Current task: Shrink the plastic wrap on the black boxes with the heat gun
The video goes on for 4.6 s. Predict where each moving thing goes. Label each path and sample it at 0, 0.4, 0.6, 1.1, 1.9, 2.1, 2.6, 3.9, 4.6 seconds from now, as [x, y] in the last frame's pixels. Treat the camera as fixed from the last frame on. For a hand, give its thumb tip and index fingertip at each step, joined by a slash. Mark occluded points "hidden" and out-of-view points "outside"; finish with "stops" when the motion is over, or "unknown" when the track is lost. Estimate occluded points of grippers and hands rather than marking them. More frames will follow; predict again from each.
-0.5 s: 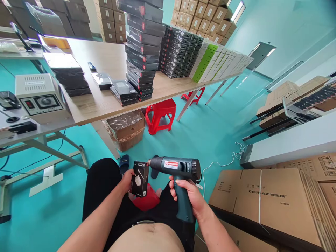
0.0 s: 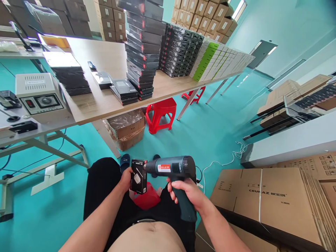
dark teal heat gun: [176, 169] [174, 167] [168, 184] [179, 186] [175, 162] [166, 166] [154, 184] [179, 170] [174, 169]
black box in plastic wrap: [139, 176] [136, 173] [134, 171] [131, 172] [136, 174] [134, 177] [134, 171] [135, 167] [136, 167]
right hand: [173, 185]/[168, 183] [171, 181]/[166, 179] [172, 200]/[167, 198] [184, 202]/[175, 199] [175, 170]/[168, 169] [168, 182]/[161, 180] [161, 199]/[159, 199] [178, 186]/[172, 184] [170, 183]/[165, 182]

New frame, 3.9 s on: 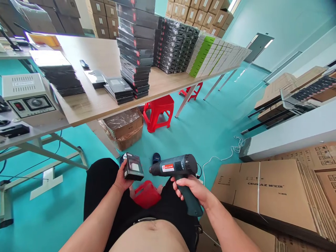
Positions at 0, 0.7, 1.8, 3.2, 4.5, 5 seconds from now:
dark teal heat gun: [177, 168] [172, 167] [184, 176] [179, 170] [184, 178] [185, 175]
black box in plastic wrap: [134, 167] [135, 167] [133, 165] [144, 169] [135, 167] [147, 169]
left hand: [128, 160]/[136, 159] [128, 161]/[133, 162] [129, 168]/[130, 164] [137, 173]/[137, 165] [132, 162]/[139, 164] [142, 175]/[144, 166]
right hand: [177, 184]/[171, 182] [169, 181]/[165, 180] [185, 190]/[178, 186] [179, 184]/[174, 182] [187, 193]/[179, 190] [187, 190]/[180, 186]

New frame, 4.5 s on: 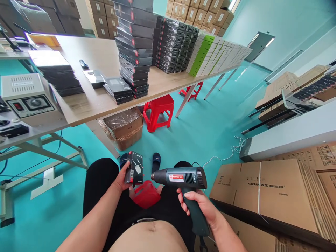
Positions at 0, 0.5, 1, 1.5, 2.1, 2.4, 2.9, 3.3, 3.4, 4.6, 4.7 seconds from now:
dark teal heat gun: [184, 178] [185, 176] [187, 171] [183, 169] [169, 173] [178, 166] [172, 166] [177, 168] [175, 168] [174, 183] [173, 183]
black box in plastic wrap: [135, 168] [146, 169] [144, 169] [145, 169] [141, 171] [144, 167] [141, 167] [142, 167] [140, 167] [133, 171] [133, 171]
left hand: [131, 163]/[138, 165] [141, 176]/[144, 167] [138, 174]/[142, 167] [137, 174]/[141, 166] [136, 176]/[142, 168] [135, 173]/[139, 166] [135, 173]/[138, 166] [135, 172]/[138, 165] [135, 172]/[138, 165] [128, 169]/[130, 166] [128, 169]/[129, 166]
right hand: [186, 194]/[179, 191] [186, 191]/[179, 187] [188, 181]/[181, 179] [183, 180]/[177, 179] [167, 189]/[163, 188] [175, 178]/[172, 177] [170, 179]/[166, 178] [175, 179]/[170, 177] [174, 178]/[170, 177] [177, 201]/[170, 198] [176, 201]/[169, 197]

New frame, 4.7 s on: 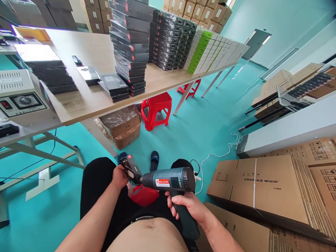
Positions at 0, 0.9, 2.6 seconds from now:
dark teal heat gun: [171, 181] [153, 167] [179, 173]
left hand: [126, 168]/[127, 165] [127, 162]/[135, 162] [126, 162]/[136, 159]
right hand: [174, 199]/[167, 195] [160, 183]/[156, 182] [186, 185]/[177, 185]

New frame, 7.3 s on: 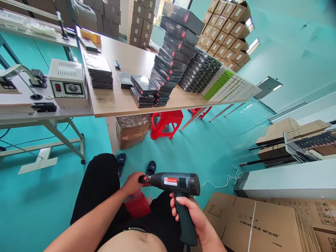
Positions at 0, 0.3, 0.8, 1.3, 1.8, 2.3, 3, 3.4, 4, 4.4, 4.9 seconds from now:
dark teal heat gun: [178, 184] [187, 184] [193, 187] [186, 198] [183, 195] [171, 194] [174, 175] [171, 166] [178, 188] [184, 181] [173, 172]
black box in plastic wrap: [144, 180] [144, 180] [144, 180] [135, 176] [135, 184] [135, 184] [137, 175] [136, 172] [137, 168] [141, 177] [140, 177]
right hand: [178, 197]/[172, 195] [186, 196]/[180, 194] [195, 199]/[187, 196] [192, 215]/[180, 212] [188, 212]/[178, 209] [174, 212]/[166, 210] [172, 186]/[168, 185] [170, 179]/[166, 178] [180, 202]/[173, 198] [185, 190]/[178, 187] [170, 186]/[166, 183]

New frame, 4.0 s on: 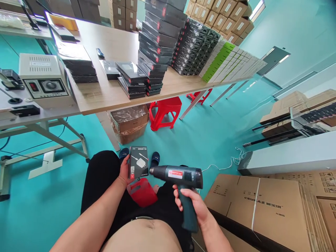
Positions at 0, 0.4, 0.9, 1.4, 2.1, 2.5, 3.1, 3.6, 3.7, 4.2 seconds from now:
dark teal heat gun: [181, 177] [186, 170] [173, 163] [180, 168] [173, 183] [181, 169] [178, 163] [172, 158] [169, 166] [179, 156]
black box in plastic wrap: [139, 162] [144, 170] [142, 170] [142, 168] [141, 165] [141, 167] [143, 172] [143, 171] [142, 173] [142, 169]
left hand: [132, 156]/[143, 157] [139, 160]/[149, 164] [140, 161]/[146, 166] [137, 159]/[145, 162] [134, 158]/[143, 159] [135, 159]/[144, 160] [140, 161]/[147, 165] stops
right hand: [183, 190]/[176, 188] [187, 178]/[181, 176] [171, 177]/[167, 174] [178, 182]/[173, 179] [176, 197]/[170, 193] [182, 180]/[174, 178] [178, 174]/[171, 172] [170, 174]/[165, 171] [168, 186]/[163, 183] [175, 167]/[172, 166]

